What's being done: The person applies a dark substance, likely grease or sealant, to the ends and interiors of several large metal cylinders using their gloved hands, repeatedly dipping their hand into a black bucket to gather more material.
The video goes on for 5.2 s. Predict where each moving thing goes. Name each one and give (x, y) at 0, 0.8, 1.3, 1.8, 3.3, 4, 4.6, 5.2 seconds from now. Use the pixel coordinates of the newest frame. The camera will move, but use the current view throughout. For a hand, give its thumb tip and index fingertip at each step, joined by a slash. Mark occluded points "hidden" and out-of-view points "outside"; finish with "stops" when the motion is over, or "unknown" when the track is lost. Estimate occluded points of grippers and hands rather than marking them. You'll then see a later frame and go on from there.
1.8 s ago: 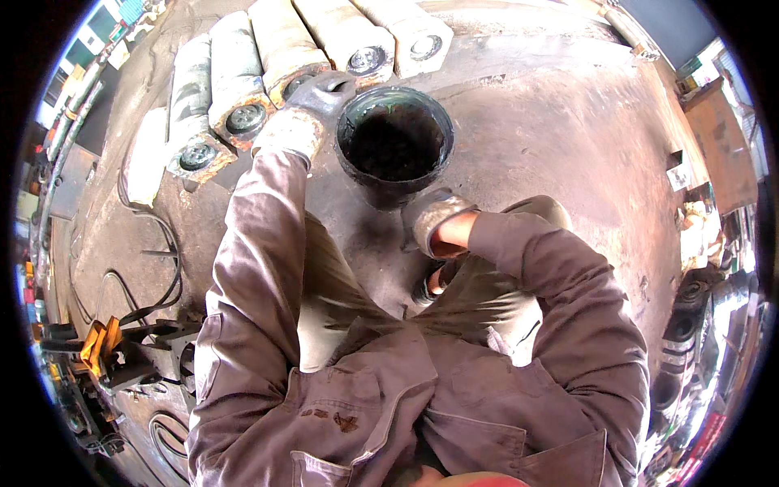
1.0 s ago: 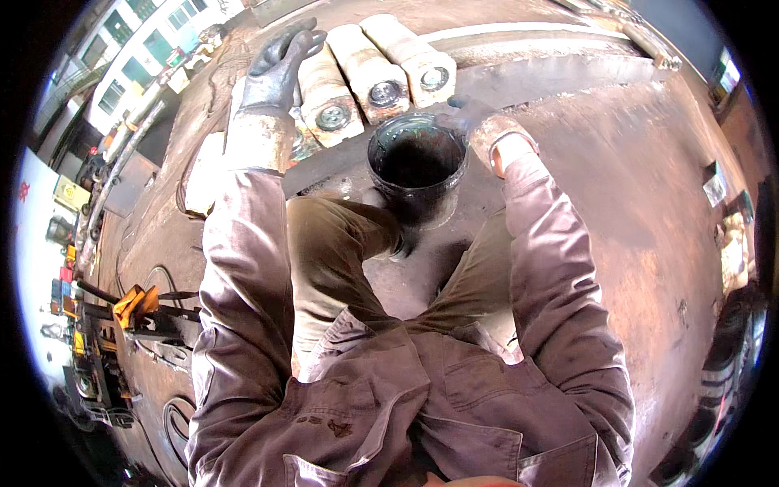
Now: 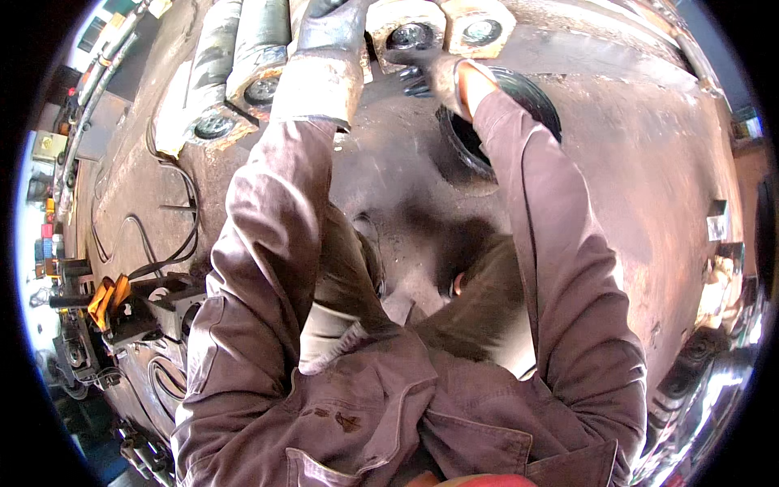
left hand: outside outside outside (393, 13)/(387, 2) (407, 25)/(398, 7) (408, 32)/(401, 11) (404, 34)/(400, 12) (403, 37)/(401, 14)
right hand: (460, 91)/(452, 91) (391, 62)/(378, 42) (416, 71)/(411, 62) (418, 66)/(419, 63) (457, 155)/(481, 150) (487, 35)/(481, 43) (467, 19)/(460, 26) (454, 47)/(455, 52)

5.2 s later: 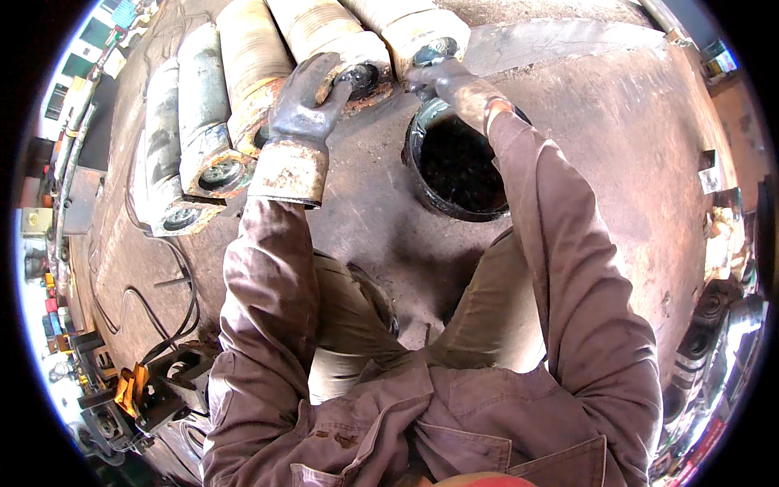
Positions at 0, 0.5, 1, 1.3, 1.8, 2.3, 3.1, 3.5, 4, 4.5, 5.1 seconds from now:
left hand: (345, 83)/(337, 55) (348, 85)/(342, 57) (347, 81)/(338, 53) (357, 76)/(344, 50) (363, 69)/(340, 49) (360, 75)/(338, 54) (359, 75)/(339, 53) (371, 74)/(349, 50) (355, 75)/(339, 50) (354, 74)/(342, 48) (358, 79)/(345, 50)
right hand: (407, 72)/(410, 75) (444, 97)/(438, 89) (462, 103)/(464, 89) (471, 101)/(482, 85) (466, 162)/(452, 156) (437, 175)/(436, 173) (458, 206)/(451, 170) (430, 235)/(452, 215) (471, 113)/(463, 109) (426, 49)/(419, 52) (409, 56)/(407, 57)

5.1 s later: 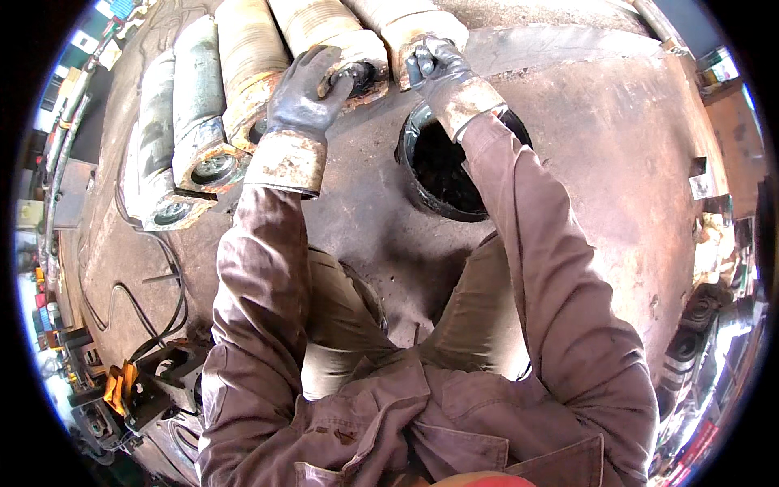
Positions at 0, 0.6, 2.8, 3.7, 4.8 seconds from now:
right hand: (400, 56)/(398, 58) (411, 99)/(408, 85) (453, 91)/(448, 104) (395, 69)/(397, 66) (404, 61)/(411, 54)

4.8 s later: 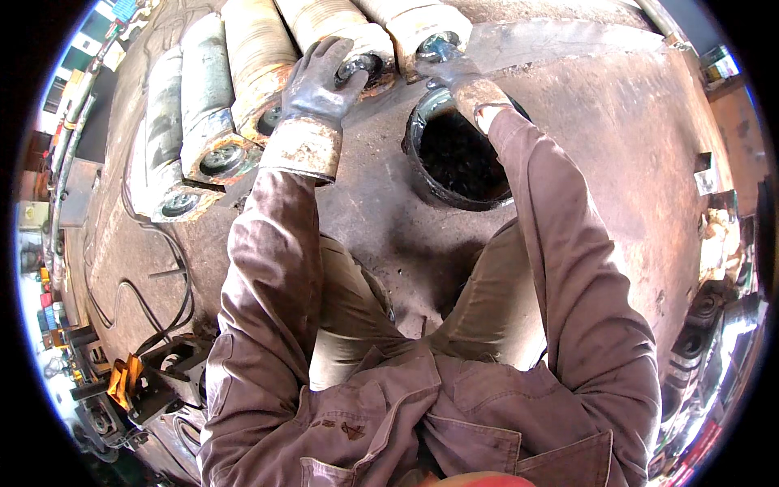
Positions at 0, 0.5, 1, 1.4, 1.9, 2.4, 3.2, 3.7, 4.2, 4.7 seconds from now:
right hand: (413, 55)/(419, 48) (448, 102)/(441, 86) (468, 159)/(455, 139) (445, 177)/(447, 174) (459, 181)/(462, 167) (415, 238)/(428, 217) (418, 68)/(410, 73) (400, 54)/(391, 57) (406, 58)/(401, 60) (418, 56)/(417, 57)

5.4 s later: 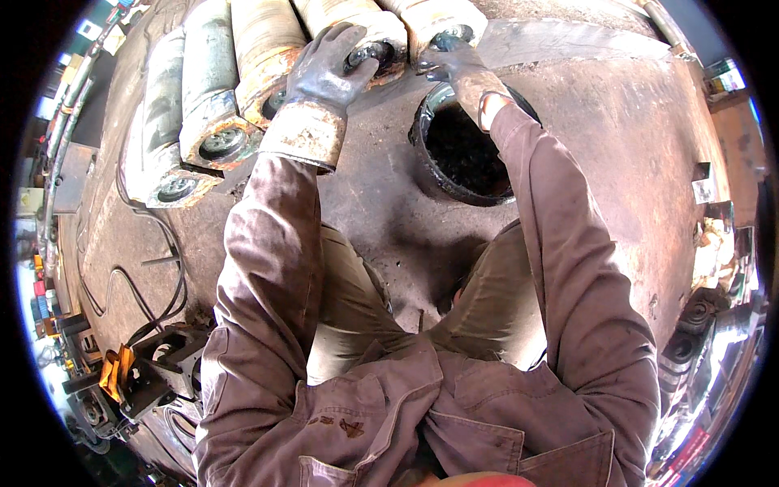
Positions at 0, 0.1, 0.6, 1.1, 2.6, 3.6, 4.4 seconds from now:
right hand: (419, 55)/(427, 44) (420, 55)/(428, 44) (433, 57)/(437, 49) (436, 141)/(445, 125) (423, 44)/(418, 44) (469, 86)/(469, 83) (418, 152)/(434, 141)

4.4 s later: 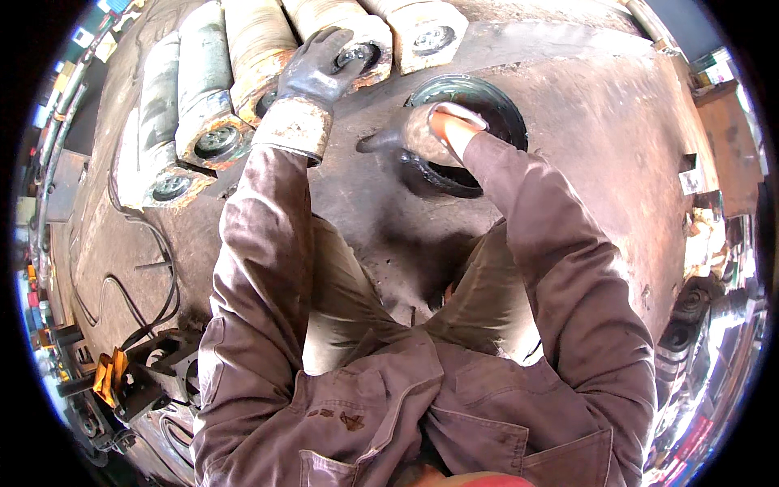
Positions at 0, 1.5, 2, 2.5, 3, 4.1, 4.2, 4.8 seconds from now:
right hand: (408, 147)/(423, 138) (438, 81)/(437, 65) (422, 64)/(418, 66) (404, 54)/(399, 59) (417, 46)/(416, 42) (493, 192)/(489, 179) (489, 197)/(487, 184) (477, 177)/(470, 156)

